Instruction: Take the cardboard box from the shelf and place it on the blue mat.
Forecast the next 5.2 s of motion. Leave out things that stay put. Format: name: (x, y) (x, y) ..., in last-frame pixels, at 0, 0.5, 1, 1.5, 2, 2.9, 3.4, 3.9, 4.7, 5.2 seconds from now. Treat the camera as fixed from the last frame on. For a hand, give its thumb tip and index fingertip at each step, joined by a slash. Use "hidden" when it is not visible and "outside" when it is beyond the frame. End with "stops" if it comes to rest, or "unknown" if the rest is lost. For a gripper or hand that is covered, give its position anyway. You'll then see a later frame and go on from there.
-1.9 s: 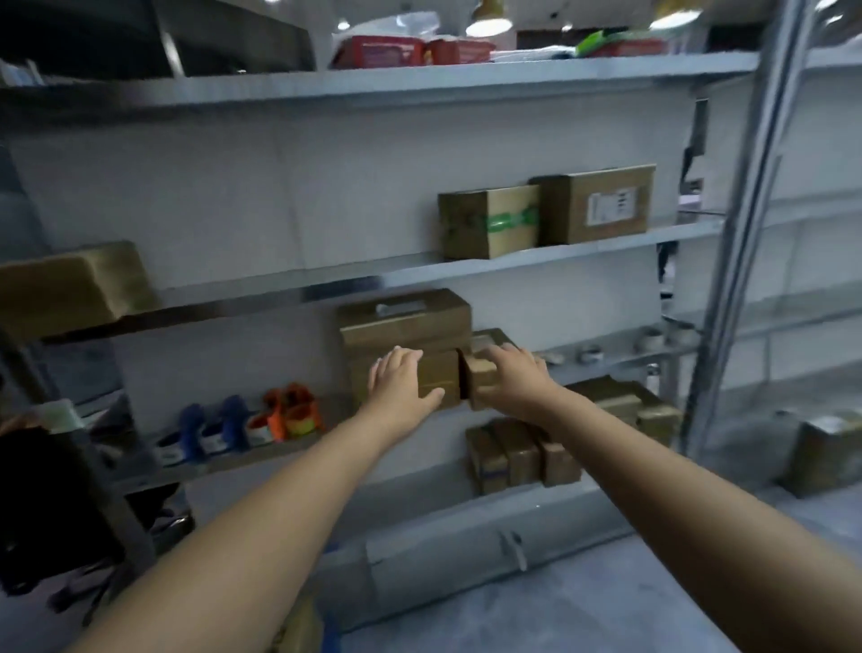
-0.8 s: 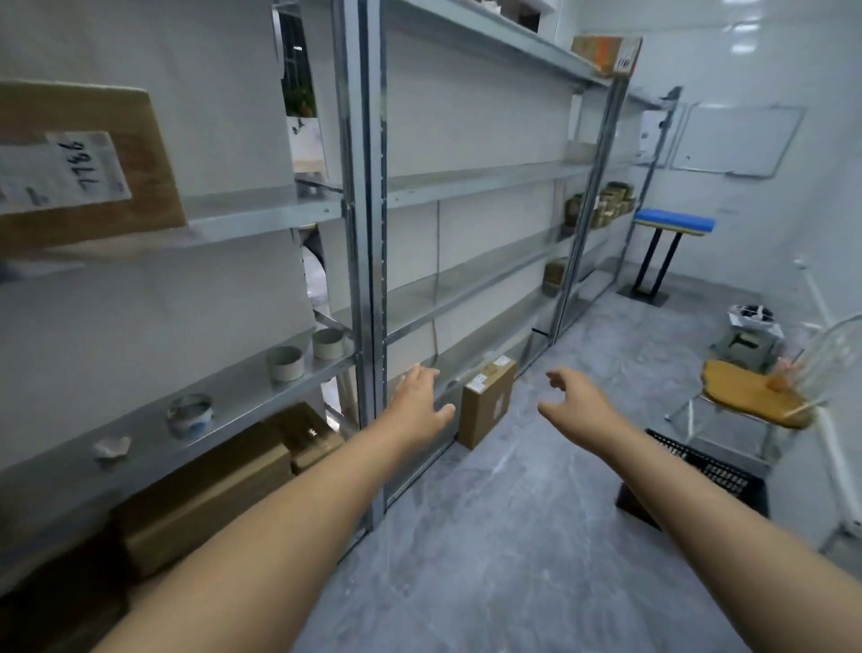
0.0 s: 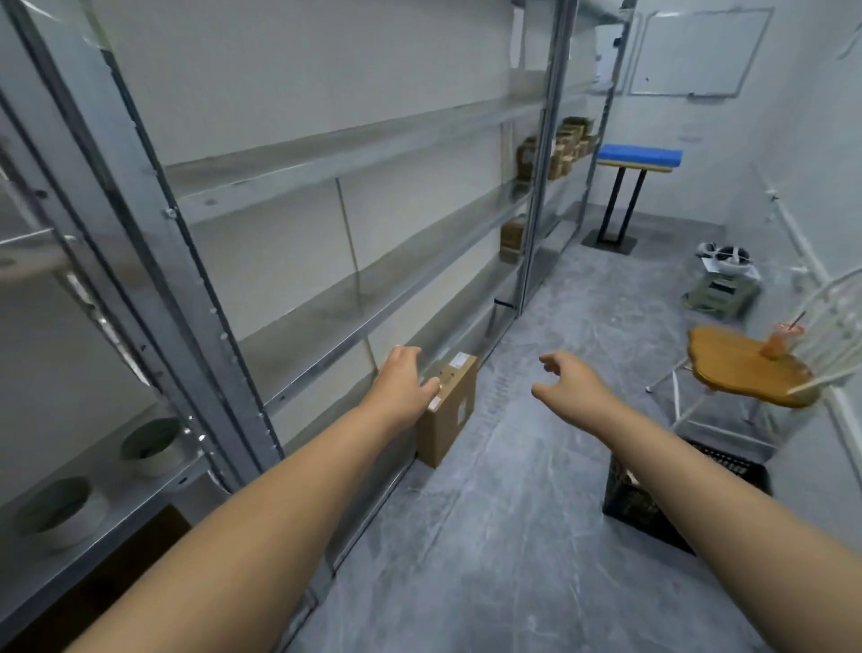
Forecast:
flat brown cardboard box with white labels: (448, 411) (448, 411) (448, 411) (446, 410) (433, 420) (441, 375) (400, 336) (416, 195) outside (397, 2)
left hand: (439, 378)/(419, 349) (479, 331)/(459, 320) (458, 343)/(448, 342) (430, 402)/(415, 405) (421, 399)/(416, 412) (434, 338)/(428, 344) (448, 301)/(405, 300) (504, 53)/(459, 39) outside outside
right hand: (531, 384)/(542, 356) (525, 319)/(529, 312) (469, 336)/(469, 330) (467, 378)/(471, 370) (459, 358)/(461, 361) (505, 285)/(501, 290) (487, 236)/(469, 224) (521, 73)/(489, 68) outside outside

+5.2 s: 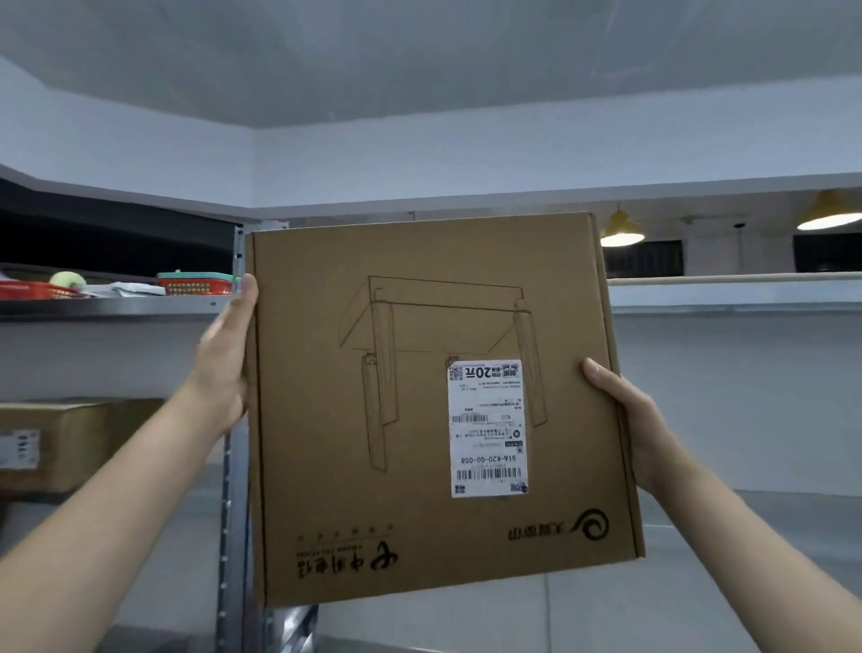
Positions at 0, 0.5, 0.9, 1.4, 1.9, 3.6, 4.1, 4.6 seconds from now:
flat brown cardboard box with white labels: (438, 408) (221, 498) outside outside outside outside outside outside
left hand: (253, 281)/(272, 287) outside/(27, 476) outside outside outside outside outside outside
right hand: (582, 369)/(555, 372) (354, 430)/(330, 457) outside outside outside unknown

